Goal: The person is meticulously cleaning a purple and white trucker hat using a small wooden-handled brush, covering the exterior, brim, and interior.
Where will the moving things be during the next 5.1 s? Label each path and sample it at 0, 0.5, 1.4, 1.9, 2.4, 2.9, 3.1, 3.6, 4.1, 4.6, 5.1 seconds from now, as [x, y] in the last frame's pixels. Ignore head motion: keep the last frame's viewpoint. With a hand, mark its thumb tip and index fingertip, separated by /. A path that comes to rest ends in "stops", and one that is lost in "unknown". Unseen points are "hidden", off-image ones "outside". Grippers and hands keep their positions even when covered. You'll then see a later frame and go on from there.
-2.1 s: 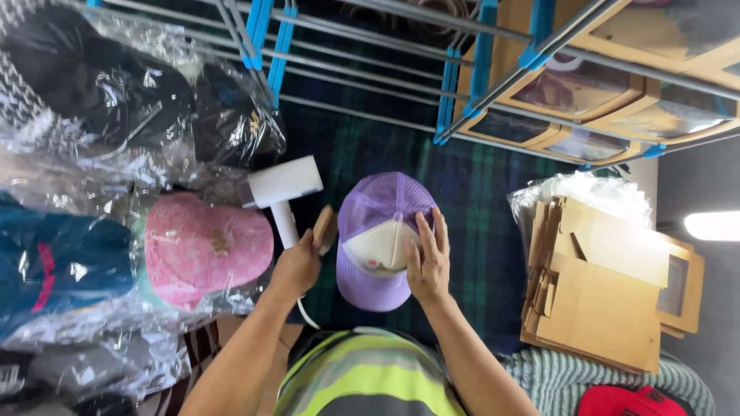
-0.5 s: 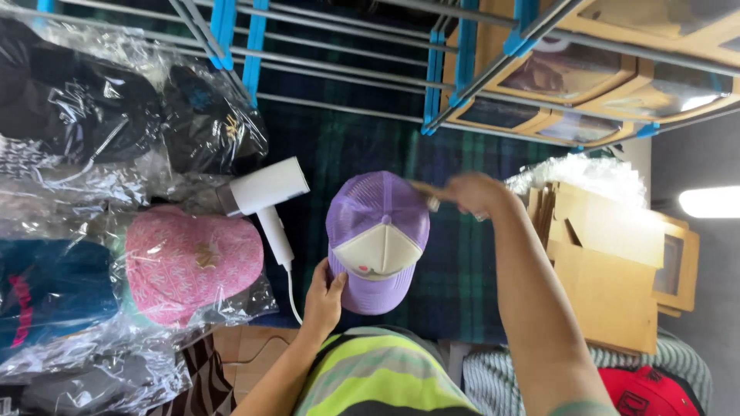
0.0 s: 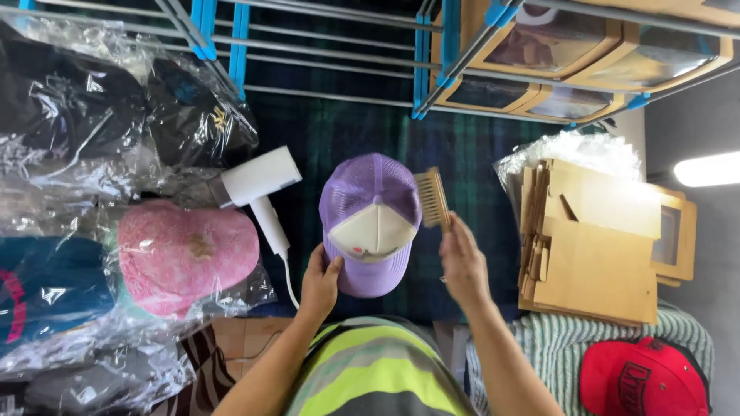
small wooden-handled brush: [435, 202] [422, 229] [428, 215] [406, 223] [434, 233] [427, 180] [425, 170] [396, 195] [375, 144] [307, 225] [391, 180]
left hand: [338, 254]/[326, 241] [338, 250]/[327, 236] [338, 251]/[327, 237] [338, 252]/[327, 240] [337, 254]/[327, 240] [338, 255]/[324, 244] [364, 243]/[352, 212] [375, 216]/[385, 183] [369, 144]/[368, 143] [301, 242]/[296, 228] [371, 200]/[376, 172]
right hand: [451, 239]/[453, 215] [428, 265]/[437, 245] [430, 244]/[426, 236] [422, 259]/[423, 240] [443, 255]/[435, 254] [440, 193]/[439, 196] [424, 214]/[435, 198] [410, 218]/[409, 210] [397, 209]/[400, 199] [399, 204]/[405, 181] [396, 204]/[409, 182]

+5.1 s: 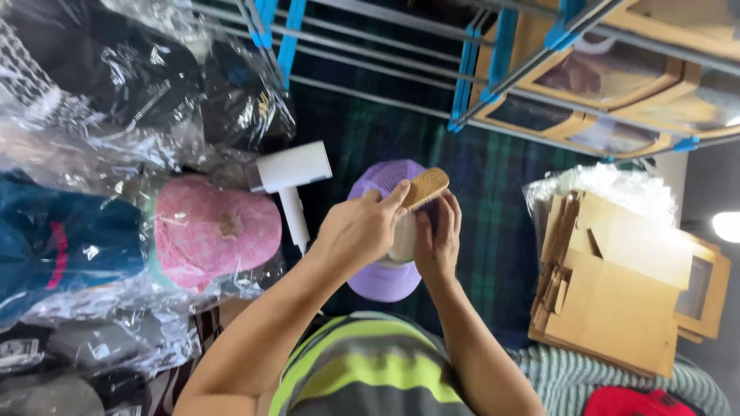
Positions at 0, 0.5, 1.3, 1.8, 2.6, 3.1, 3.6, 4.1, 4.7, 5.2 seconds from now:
small wooden-handled brush: [421, 192] [335, 219] [360, 250] [358, 273] [345, 283] [399, 300] [424, 268] [473, 217] [482, 245] [484, 244]
left hand: [398, 208]/[407, 182] [330, 242]/[323, 220] [376, 284]/[358, 265] [349, 262]/[350, 257] [318, 250]/[349, 258] [348, 259]/[355, 258] [345, 260]/[350, 258] [346, 259]/[352, 257] [345, 259]/[351, 258] [358, 199]/[354, 191]
right hand: [421, 216]/[437, 196] [427, 218]/[438, 197] [371, 295]/[371, 269] [386, 305]/[384, 290] [358, 306]/[374, 302] [407, 320]/[422, 315] [436, 283]/[448, 280] [474, 238]/[474, 256] [470, 272]/[485, 261] [448, 211]/[445, 199]

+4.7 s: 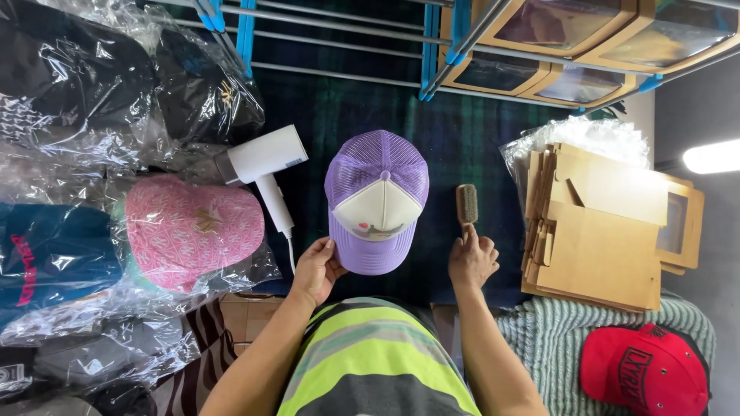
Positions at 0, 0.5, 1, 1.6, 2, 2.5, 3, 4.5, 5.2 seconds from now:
purple and white trucker hat: [376, 201] [378, 202] [379, 130] [380, 126] [379, 137] [362, 221] [368, 244] [381, 214] [381, 226]
small wooden-handled brush: [467, 213] [468, 211] [468, 211] [468, 211] [468, 211] [468, 211] [468, 211] [470, 208] [402, 171]
left hand: [332, 241]/[337, 240] [333, 173]/[330, 168] [331, 93]/[329, 97] [332, 118]/[331, 110] [324, 134]/[323, 130] [386, 263]/[394, 258] [349, 255]/[345, 240] [345, 226]/[325, 198] [350, 235]/[332, 206]
right hand: [458, 239]/[470, 226] [425, 176]/[423, 167] [428, 98]/[424, 94] [431, 118]/[426, 113] [439, 128]/[437, 115] [434, 214]/[411, 216] [431, 234]/[428, 224] [461, 228]/[470, 224] [402, 193]/[416, 181]

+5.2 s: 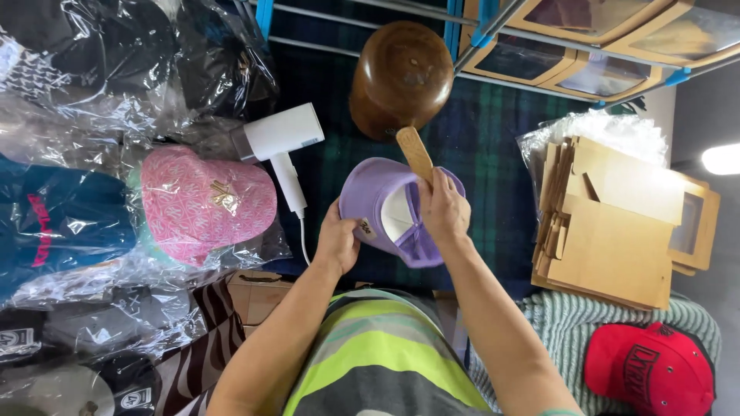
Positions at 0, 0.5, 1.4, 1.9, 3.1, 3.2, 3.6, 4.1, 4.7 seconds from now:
purple and white trucker hat: [395, 213] [406, 208] [407, 210] [401, 210] [400, 210] [395, 200] [399, 186] [403, 195] [404, 193]
small wooden-handled brush: [417, 158] [369, 200] [355, 213] [410, 157] [429, 153] [442, 146] [390, 181] [364, 243] [361, 227]
left hand: [365, 220]/[346, 192] [369, 228]/[355, 200] [367, 232]/[354, 204] [368, 221]/[356, 195] [367, 224]/[355, 194] [359, 226]/[339, 188] [342, 177]/[355, 173] [349, 172]/[355, 167] [351, 175]/[357, 165]
right hand: [418, 179]/[432, 168] [395, 221]/[393, 214] [382, 230]/[390, 230] [414, 184]/[426, 178] [434, 181]/[443, 177] [445, 176]/[454, 172] [400, 206]/[408, 193] [389, 250]/[393, 239] [384, 240]/[387, 227]

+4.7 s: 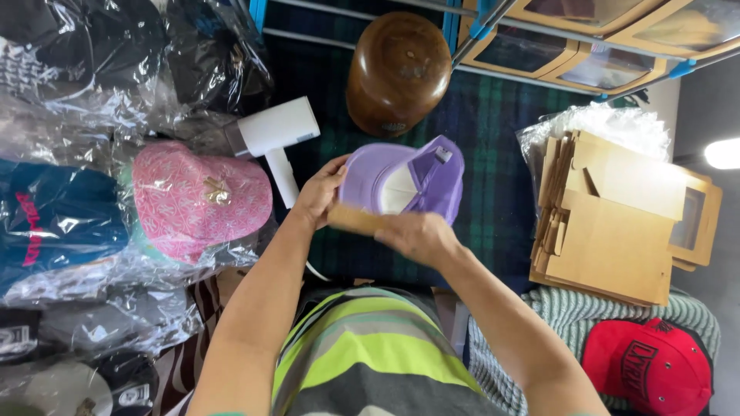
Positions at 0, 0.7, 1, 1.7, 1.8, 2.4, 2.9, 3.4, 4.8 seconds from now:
purple and white trucker hat: [402, 185] [397, 187] [397, 186] [404, 185] [401, 180] [392, 183] [401, 201] [414, 193] [391, 186]
small wooden-handled brush: [358, 220] [379, 194] [376, 211] [387, 185] [370, 235] [376, 236] [364, 201] [374, 183] [389, 174]
left hand: [348, 167]/[354, 156] [357, 157]/[360, 152] [359, 154]/[361, 150] [368, 145]/[371, 139] [366, 145]/[369, 140] [359, 143]/[361, 141] [343, 158]/[361, 162] [369, 207]/[368, 186] [348, 202]/[349, 195]
right hand: [381, 233]/[384, 220] [403, 213]/[407, 203] [406, 227]/[406, 214] [403, 210]/[408, 192] [394, 245]/[396, 233] [401, 245]/[403, 232] [387, 220]/[387, 205] [390, 201]/[398, 194] [400, 209]/[402, 189]

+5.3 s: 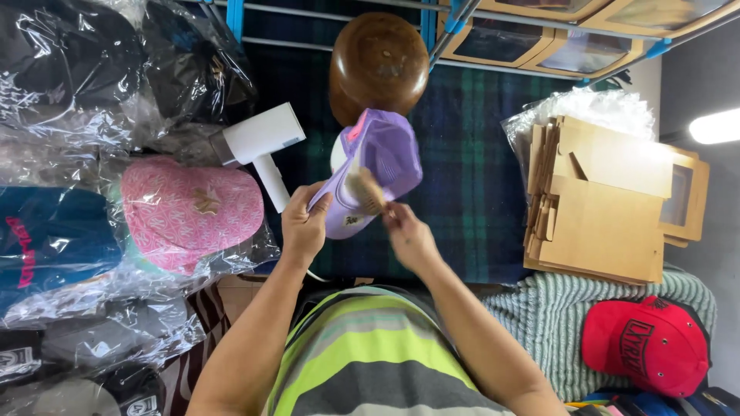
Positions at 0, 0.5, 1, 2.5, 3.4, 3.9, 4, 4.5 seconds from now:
purple and white trucker hat: [370, 173] [368, 184] [379, 183] [358, 176] [374, 181] [367, 178] [363, 190] [355, 181]
small wooden-handled brush: [368, 192] [401, 183] [370, 179] [403, 192] [372, 186] [363, 192] [394, 186] [420, 182]
left hand: [330, 194]/[331, 188] [327, 197]/[328, 190] [342, 201]/[341, 194] [324, 174]/[321, 164] [337, 183]/[338, 174] [332, 186]/[334, 178] [331, 185]/[333, 177] [332, 162]/[334, 151]
right hand: [388, 219]/[388, 208] [412, 207]/[415, 198] [379, 201]/[382, 187] [417, 214]/[418, 200] [388, 220]/[388, 196] [379, 221]/[381, 213] [407, 213]/[411, 209] [420, 214]/[432, 210]

